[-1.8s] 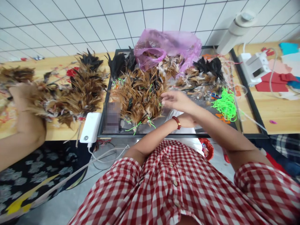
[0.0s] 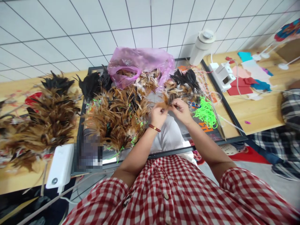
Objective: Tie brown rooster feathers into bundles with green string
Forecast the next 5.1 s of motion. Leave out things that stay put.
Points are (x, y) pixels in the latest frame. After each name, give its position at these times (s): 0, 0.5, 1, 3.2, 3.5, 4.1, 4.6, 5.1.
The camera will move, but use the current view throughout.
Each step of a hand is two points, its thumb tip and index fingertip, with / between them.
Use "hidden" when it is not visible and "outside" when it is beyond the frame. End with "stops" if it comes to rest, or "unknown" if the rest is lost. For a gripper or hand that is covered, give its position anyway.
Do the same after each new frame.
small bunch of brown feathers: (165, 103) (163, 101) (165, 102) (148, 102) (147, 102) (167, 111) (154, 98) (153, 98)
left hand: (169, 107)/(168, 111) (166, 107)/(166, 108) (170, 104)/(167, 108) (141, 98)/(148, 100) (138, 97)/(144, 98) (168, 109)/(172, 109) (156, 98)/(154, 96) (155, 98)/(154, 95)
right hand: (169, 106)/(172, 108) (167, 108)/(169, 107) (169, 103)/(172, 105) (173, 95)/(171, 94) (153, 103)/(153, 101) (155, 100)/(150, 96) (164, 96)/(158, 93) (166, 97)/(164, 95)

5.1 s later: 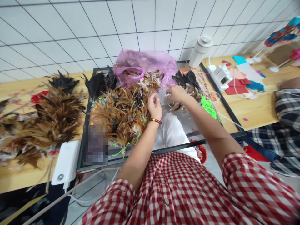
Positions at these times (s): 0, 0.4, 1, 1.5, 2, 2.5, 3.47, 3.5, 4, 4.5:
small bunch of brown feathers: (156, 97) (161, 97) (162, 99) (162, 95) (169, 101) (168, 104) (164, 100) (164, 100) (166, 100) (170, 103)
left hand: (158, 96)/(157, 94) (162, 98)/(163, 96) (163, 101)/(165, 101) (162, 98)/(163, 98) (169, 101)/(170, 104) (169, 106)/(169, 107) (164, 99)/(165, 101) (164, 99)/(165, 101) (166, 100)/(167, 102) (171, 104)/(171, 107)
right hand: (168, 96)/(166, 95) (172, 97)/(168, 99) (176, 99)/(173, 95) (173, 101)/(170, 101) (172, 102)/(169, 101) (172, 102)/(169, 100) (174, 102)/(174, 101) (174, 102)/(174, 102) (173, 101)/(171, 101) (170, 103)/(169, 103)

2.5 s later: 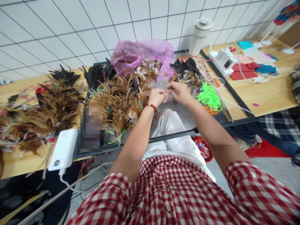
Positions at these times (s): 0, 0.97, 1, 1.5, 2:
small bunch of brown feathers: (166, 91) (161, 87) (161, 86) (163, 87) (167, 90)
left hand: (167, 93)/(167, 94) (162, 86)/(162, 88) (162, 86)/(162, 88) (164, 87)/(164, 89) (169, 91)/(169, 93)
right hand: (170, 89)/(167, 88) (173, 90)/(173, 90) (173, 91)/(173, 91) (171, 88)/(169, 89) (167, 90)/(167, 92)

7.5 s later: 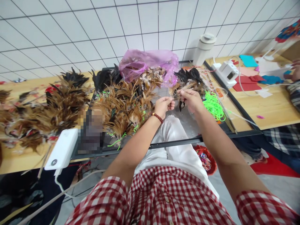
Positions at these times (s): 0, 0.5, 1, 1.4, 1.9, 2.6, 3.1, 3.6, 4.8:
left hand: (172, 99)/(173, 100) (173, 98)/(174, 99) (172, 98)/(172, 99) (173, 98)/(173, 100) (174, 97)/(173, 99) (173, 100)/(174, 101) (172, 97)/(174, 99) (170, 101)/(171, 102) (170, 92)/(171, 93)
right hand: (178, 92)/(180, 96) (173, 96)/(176, 101) (179, 90)/(181, 93) (177, 91)/(182, 96) (173, 95)/(176, 98) (180, 92)/(179, 94) (175, 96)/(177, 98) (181, 95)/(174, 91) (171, 97)/(171, 102)

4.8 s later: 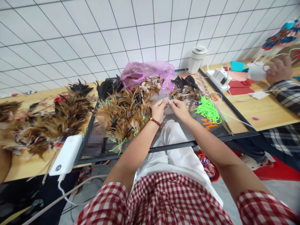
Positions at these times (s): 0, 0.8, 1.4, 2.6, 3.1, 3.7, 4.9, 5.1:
small bunch of brown feathers: (168, 101) (169, 102) (168, 101) (171, 104) (173, 107) (172, 102) (164, 106) (163, 106)
left hand: (168, 98)/(168, 99) (174, 102)/(171, 109) (168, 100)/(169, 102) (176, 102)/(172, 106) (178, 105)/(172, 109) (174, 101)/(173, 99) (167, 97)/(165, 102) (164, 97)/(163, 101)
right hand: (169, 102)/(168, 107) (170, 101)/(169, 101) (190, 88)/(189, 93) (170, 102)/(171, 103) (174, 100)/(174, 102) (170, 100)/(171, 102) (181, 95)/(181, 96) (176, 94)/(173, 93)

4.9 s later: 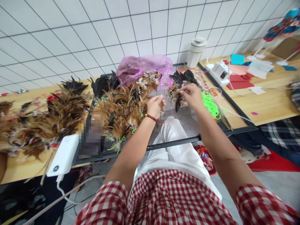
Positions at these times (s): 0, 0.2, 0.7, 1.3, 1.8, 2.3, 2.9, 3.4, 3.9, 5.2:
small bunch of brown feathers: (163, 102) (161, 102) (162, 101) (162, 101) (162, 99) (162, 98) (163, 99) (164, 98) (159, 99) (169, 101)
left hand: (166, 93)/(163, 98) (163, 93)/(161, 97) (163, 96)/(163, 98) (162, 96)/(162, 97) (162, 96)/(162, 98) (161, 96)/(162, 97) (162, 95)/(163, 97) (164, 94)/(163, 95) (159, 91)/(159, 95) (172, 98)/(170, 101)
right hand: (180, 90)/(180, 91) (175, 90)/(172, 89) (182, 90)/(178, 88) (184, 83)/(178, 83) (172, 86)/(172, 85) unknown

